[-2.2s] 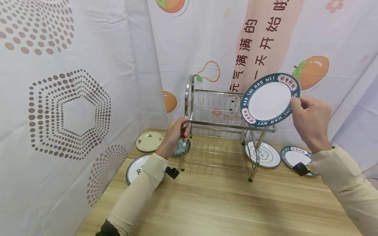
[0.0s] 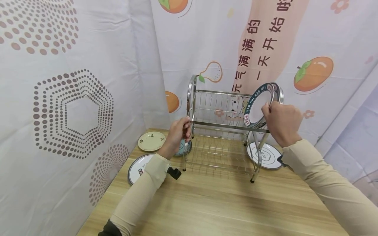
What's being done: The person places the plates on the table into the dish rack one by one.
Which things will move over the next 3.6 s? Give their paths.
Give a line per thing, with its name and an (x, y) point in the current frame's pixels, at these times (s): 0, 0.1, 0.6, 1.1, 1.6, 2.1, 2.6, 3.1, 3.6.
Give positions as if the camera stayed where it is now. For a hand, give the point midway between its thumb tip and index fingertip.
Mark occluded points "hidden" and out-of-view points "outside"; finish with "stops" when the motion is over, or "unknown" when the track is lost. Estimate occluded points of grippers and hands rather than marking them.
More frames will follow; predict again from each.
right hand: (272, 110) (273, 110) (269, 111) (271, 112) (266, 111) (270, 112) (270, 116) (289, 124) (296, 137)

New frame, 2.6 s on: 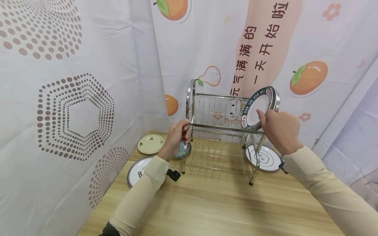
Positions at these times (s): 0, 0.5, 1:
right hand: (266, 118) (285, 126) (292, 138)

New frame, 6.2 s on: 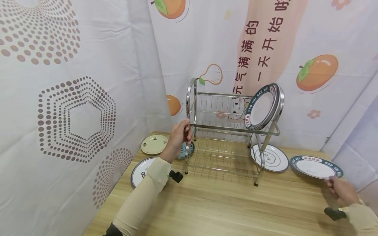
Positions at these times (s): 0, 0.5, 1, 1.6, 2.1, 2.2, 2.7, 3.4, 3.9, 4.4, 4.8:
white plate with teal lettered rim: hidden hidden hidden (315, 166) (315, 165) (315, 165) (317, 163) (313, 157) (313, 153) (311, 149) (312, 147)

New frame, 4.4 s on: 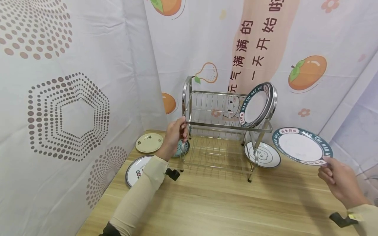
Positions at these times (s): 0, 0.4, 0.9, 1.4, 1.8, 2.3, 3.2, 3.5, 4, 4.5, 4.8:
white plate with teal lettered rim: (302, 146) (303, 144) (305, 143) (310, 140) (312, 138) (311, 134) (305, 130) (304, 130) (299, 127) (289, 120) (280, 117)
right hand: (327, 164) (329, 161) (330, 159) (332, 157) (336, 155) (335, 151) (332, 144) (332, 147) (327, 146) (317, 135) (308, 132)

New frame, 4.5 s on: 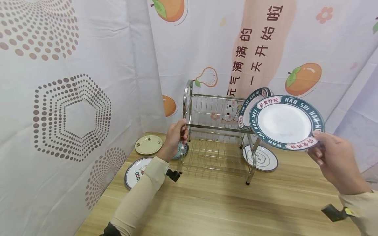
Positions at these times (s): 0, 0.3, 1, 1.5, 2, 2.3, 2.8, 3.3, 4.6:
white plate with teal lettered rim: (286, 123) (278, 120) (268, 115) (266, 108) (261, 103) (257, 104) (251, 105) (246, 106) (245, 108)
right hand: (313, 138) (305, 134) (293, 129) (287, 123) (281, 118) (275, 117) (265, 115) (258, 113) (256, 116)

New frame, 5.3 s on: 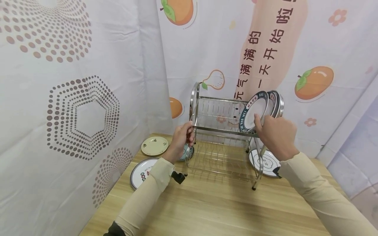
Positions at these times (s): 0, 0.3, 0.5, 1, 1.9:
right hand: (264, 124) (276, 128) (286, 130) (296, 140) (296, 159)

